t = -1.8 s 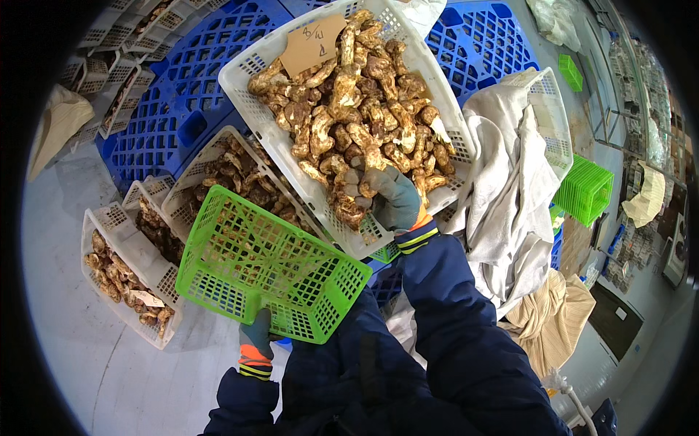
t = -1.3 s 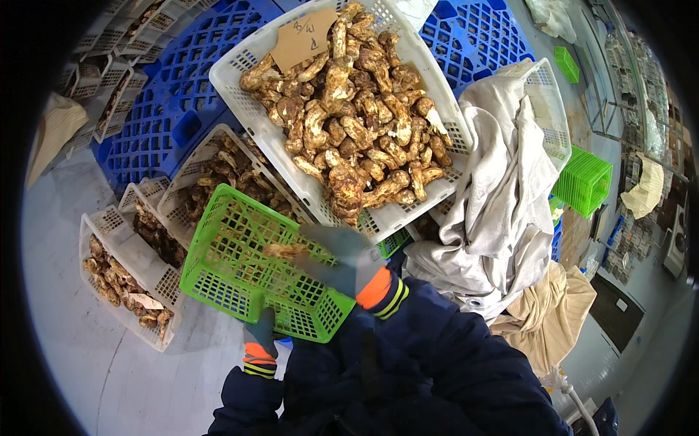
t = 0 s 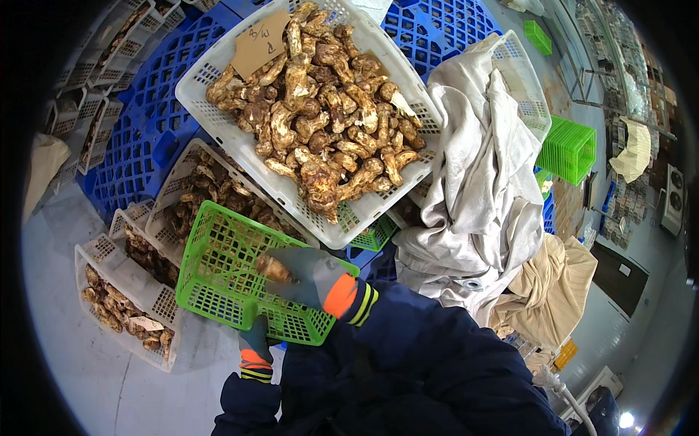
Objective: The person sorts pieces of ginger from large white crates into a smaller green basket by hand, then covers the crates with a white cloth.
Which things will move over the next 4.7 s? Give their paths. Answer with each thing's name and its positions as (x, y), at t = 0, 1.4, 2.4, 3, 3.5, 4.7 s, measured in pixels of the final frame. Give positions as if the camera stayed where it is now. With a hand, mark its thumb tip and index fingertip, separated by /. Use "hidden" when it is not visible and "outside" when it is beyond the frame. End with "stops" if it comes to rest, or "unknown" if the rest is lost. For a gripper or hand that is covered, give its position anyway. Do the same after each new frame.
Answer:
stubby ginger piece: (273, 268) (273, 250) (271, 251) (270, 245) (275, 245) (272, 251)
short tan ginger piece: hidden hidden hidden (372, 140) (368, 167) (363, 153)
right hand: (273, 281)/(273, 252) (373, 140)/(392, 121) (336, 156)/(338, 139) (383, 145)/(366, 116) (377, 157)/(362, 151) (391, 135)/(350, 131)

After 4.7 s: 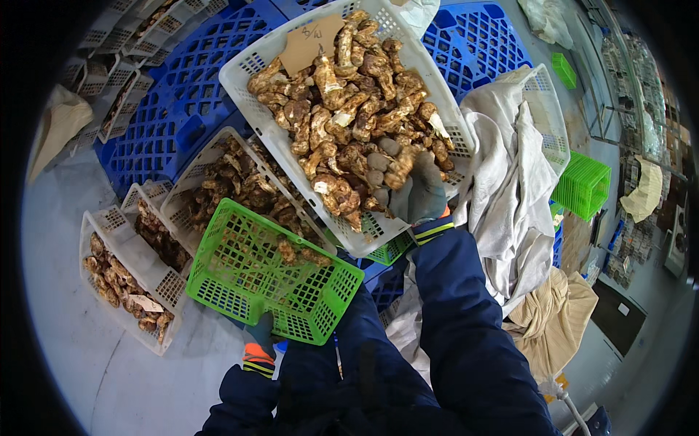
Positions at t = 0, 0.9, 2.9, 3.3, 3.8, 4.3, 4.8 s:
green plastic basket: (274, 272) (277, 301) (278, 300) (297, 324) (242, 353) (194, 339) (161, 325)
white crate of ginger with pale label: (131, 280) (131, 280) (136, 247) (150, 274) (156, 271) (153, 249) (161, 267)
slender ginger piece: (315, 257) (298, 277) (245, 292) (272, 301) (243, 315) (211, 329) (184, 302)
stubby ginger piece: (287, 251) (277, 282) (257, 297) (278, 318) (240, 334) (193, 327) (176, 355)
left hand: (268, 314)/(269, 307) (285, 331)/(285, 324) (308, 309)/(309, 297) (323, 336)/(320, 329) (262, 375)/(258, 367) (204, 370)/(204, 363) (149, 343)/(151, 336)
right hand: (428, 155)/(389, 144) (357, 145)/(360, 137) (179, 188)/(180, 183) (191, 235)/(194, 228) (173, 221)/(177, 218) (188, 220)/(187, 221) (188, 278)/(194, 278)

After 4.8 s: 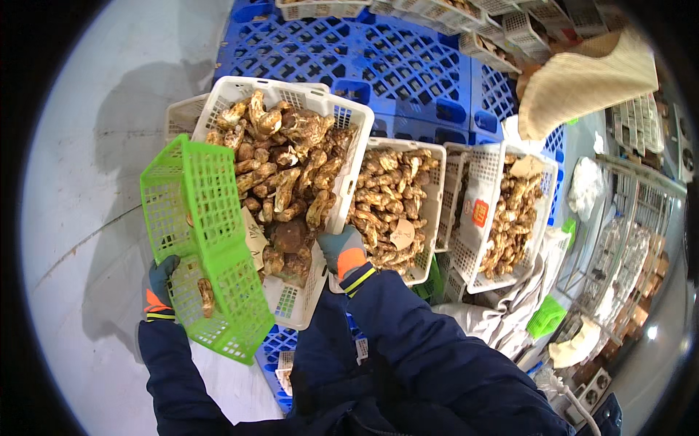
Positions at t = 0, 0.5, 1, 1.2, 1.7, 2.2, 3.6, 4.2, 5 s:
green plastic basket: (205, 249) (312, 276) (386, 278) (351, 279) (248, 311) (240, 293) (250, 243) (252, 239) (250, 245)
white crate of ginger with pale label: (278, 194) (388, 204) (413, 207) (408, 217) (395, 240) (346, 172) stops
slender ginger piece: (291, 251) (296, 201) (385, 211) (332, 216) (281, 348) (273, 323) (280, 242) (280, 243) (284, 248)
stubby ginger piece: (205, 296) (291, 322) (335, 314) (313, 326) (200, 300) (195, 282) (218, 251) (211, 248) (216, 253)
left hand: (170, 260)/(175, 252) (265, 280)/(268, 271) (343, 278)/(333, 265) (302, 294)/(298, 286) (238, 346)/(239, 336) (233, 323)/(231, 313) (257, 274)/(258, 269) (255, 270)/(260, 264) (260, 275)/(261, 271)
right hand: (320, 232)/(321, 236) (417, 261)/(420, 258) (453, 281)/(447, 276) (438, 283)/(438, 276) (436, 273)/(439, 266) (443, 239)/(467, 221) (246, 160)/(246, 155) (237, 156)/(240, 144) (242, 132)/(237, 117)

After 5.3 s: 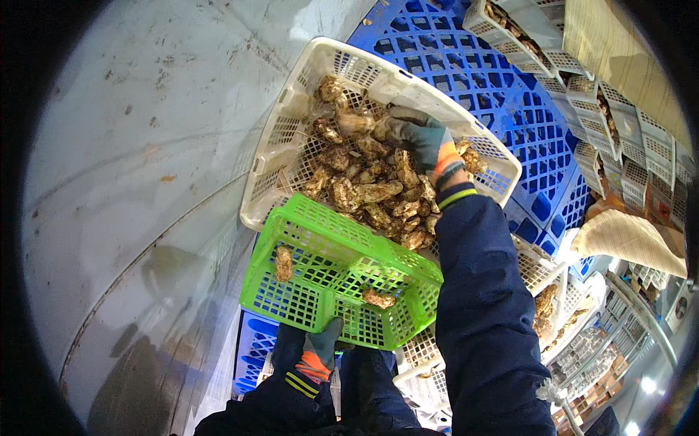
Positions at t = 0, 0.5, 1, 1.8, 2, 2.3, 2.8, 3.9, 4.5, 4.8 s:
green plastic basket: (339, 275) (336, 274) (340, 275) (344, 274) (335, 274) (340, 275) (345, 274) (348, 275) (332, 300) (335, 291)
slender ginger piece: (379, 299) (383, 298) (378, 297) (383, 297) (383, 297) (377, 299) hidden (381, 298) (365, 320) (372, 302)
stubby ginger piece: (284, 264) (288, 263) (283, 263) (286, 262) (288, 263) (282, 263) (282, 263) (301, 273) (266, 289) hidden
knobby ginger piece: hidden hidden (374, 143) (360, 306) (368, 308) (363, 307) hidden (365, 305) (353, 330) (357, 321)
pale-stemmed ginger piece: hidden hidden hidden hidden hidden (382, 143) (354, 303) (285, 265) hidden hidden
pale thick ginger piece: hidden hidden hidden hidden hidden hidden hidden (432, 140) (290, 300) (291, 266)
left hand: (339, 319)/(334, 308) (343, 322)/(338, 309) (338, 320)/(334, 309) (343, 321)/(338, 308) (341, 322)/(334, 309) (339, 320)/(335, 308) (345, 318)/(345, 303) (344, 319)/(339, 303) (325, 347)/(322, 330) (330, 337)/(323, 323)
right hand: (398, 127)/(393, 114) (339, 148)/(346, 114) (396, 142)/(374, 119) (379, 161)/(382, 146) (375, 142)/(375, 133) (398, 144)/(387, 124) (360, 315)/(348, 276) (425, 167)/(421, 154) (429, 199)/(433, 183) (437, 142)/(438, 128)

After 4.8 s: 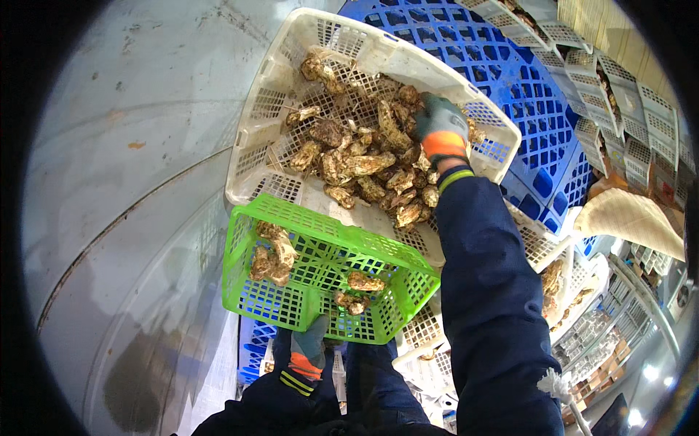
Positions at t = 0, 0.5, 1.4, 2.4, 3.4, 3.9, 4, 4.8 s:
brown-capped ginger piece: hidden (412, 159) (374, 281) (370, 270) (375, 270) (372, 273) (372, 274) (368, 279)
thick tapered ginger piece: hidden hidden hidden hidden (335, 151) (373, 278) (363, 292) (336, 298)
left hand: (324, 321)/(316, 306) (328, 312)/(323, 298) (324, 314)/(316, 299) (331, 315)/(327, 303) (333, 313)/(330, 301) (334, 309)/(329, 295) (333, 308)/(328, 295) (333, 315)/(325, 302)
right hand: (425, 112)/(425, 98) (449, 163)/(426, 154) (387, 145)/(402, 129) (344, 140)/(332, 121) (347, 143)/(321, 130) (380, 295)/(366, 247) (378, 298)/(368, 258) (344, 195)/(334, 181)

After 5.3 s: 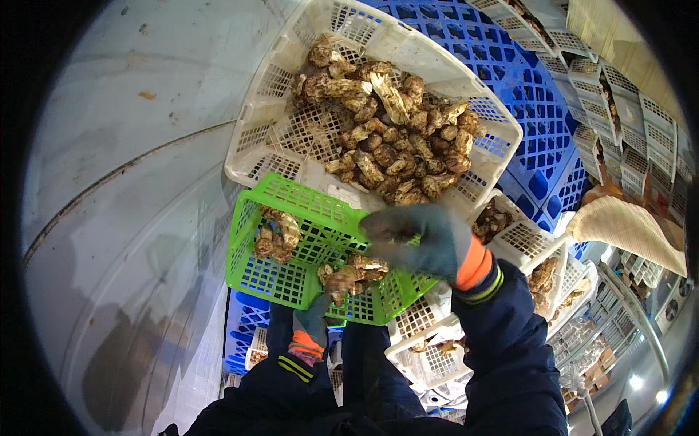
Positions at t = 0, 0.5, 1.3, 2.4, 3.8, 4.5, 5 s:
small ginger piece: (315, 219) (292, 261) (292, 260) (291, 260) (286, 261) stops
mottled ginger piece: hidden hidden (363, 134) (322, 254) (317, 254) stops
bulbous ginger piece: hidden hidden hidden hidden hidden (325, 147) (342, 148)
right hand: (381, 241)/(378, 215) (372, 190)/(384, 160) (381, 143)/(379, 128) (411, 157)/(410, 135) (430, 178)/(422, 159) (415, 205)/(422, 198) (388, 204)/(398, 188)

